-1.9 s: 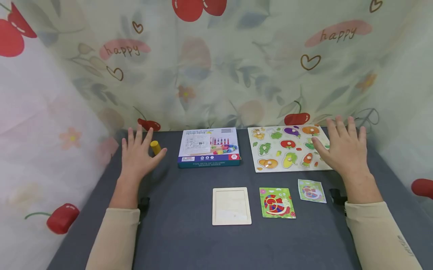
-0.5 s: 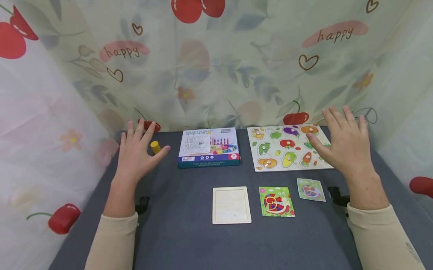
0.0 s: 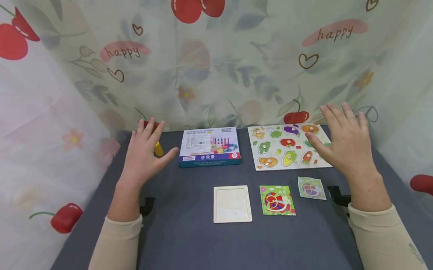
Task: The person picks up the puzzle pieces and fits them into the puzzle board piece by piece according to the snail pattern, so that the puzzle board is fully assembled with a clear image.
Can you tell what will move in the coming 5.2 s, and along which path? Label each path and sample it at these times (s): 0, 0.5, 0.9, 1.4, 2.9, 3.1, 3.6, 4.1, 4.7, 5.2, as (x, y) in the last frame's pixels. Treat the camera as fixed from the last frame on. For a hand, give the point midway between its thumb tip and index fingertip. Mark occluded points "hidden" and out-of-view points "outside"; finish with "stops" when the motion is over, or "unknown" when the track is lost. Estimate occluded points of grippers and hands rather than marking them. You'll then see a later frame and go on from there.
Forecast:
left hand: (172, 136) (175, 139) (172, 146) (187, 156) (213, 181) (213, 186) (217, 193) (219, 201) stops
right hand: (311, 122) (309, 124) (303, 126) (299, 130) (290, 135) (286, 139) (279, 148) (269, 157) (260, 170) (259, 184)

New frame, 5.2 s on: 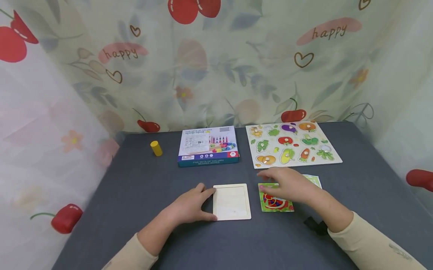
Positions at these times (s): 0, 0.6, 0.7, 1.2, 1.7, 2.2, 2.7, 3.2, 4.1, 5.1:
green corner puzzle piece with pink flower: (261, 187) (261, 187) (261, 187) (262, 186) (262, 186) (261, 188) (261, 187) (258, 178) (228, 175) (219, 188)
right hand: (258, 182) (260, 186) (260, 186) (260, 187) (261, 186) (261, 186) (262, 185) (259, 177) (230, 174) (220, 187)

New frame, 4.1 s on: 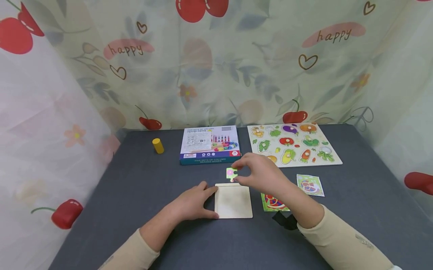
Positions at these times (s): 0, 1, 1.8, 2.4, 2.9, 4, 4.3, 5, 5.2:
green corner puzzle piece with pink flower: (231, 173) (221, 186) (223, 192) stops
right hand: (233, 173) (222, 185) (224, 190) (223, 192) (220, 191) (234, 183) (241, 181) (262, 179) (266, 180)

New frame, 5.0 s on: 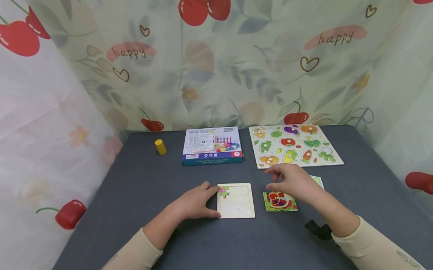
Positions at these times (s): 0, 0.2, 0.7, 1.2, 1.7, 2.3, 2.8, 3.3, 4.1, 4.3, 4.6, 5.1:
green edge puzzle piece with red patch: (276, 188) (276, 188) (276, 188) (276, 187) (276, 186) (278, 186) (279, 178) (276, 172) (254, 174) (248, 177) (241, 180) (235, 188)
right hand: (264, 180) (269, 181) (274, 187) (274, 188) (274, 188) (276, 186) (278, 179) (275, 173) (254, 175) (249, 177) (242, 180) (235, 187)

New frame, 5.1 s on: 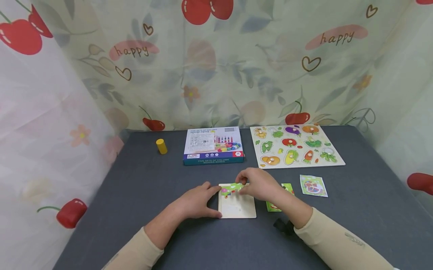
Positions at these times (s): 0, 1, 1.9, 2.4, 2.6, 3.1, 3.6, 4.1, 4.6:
right hand: (237, 187) (236, 190) (237, 190) (244, 185) (248, 185) (263, 185) (276, 186) (283, 186) (285, 187)

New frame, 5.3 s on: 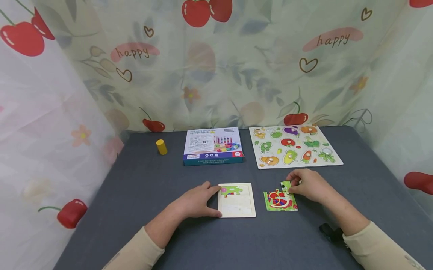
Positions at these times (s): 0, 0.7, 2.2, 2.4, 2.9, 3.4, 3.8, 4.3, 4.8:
green corner puzzle piece with white spots: (286, 185) (280, 180) (247, 188) (246, 189) stops
right hand: (285, 185) (279, 179) (246, 187) (245, 187) (245, 191) (244, 190) (248, 190) (255, 191) (265, 191)

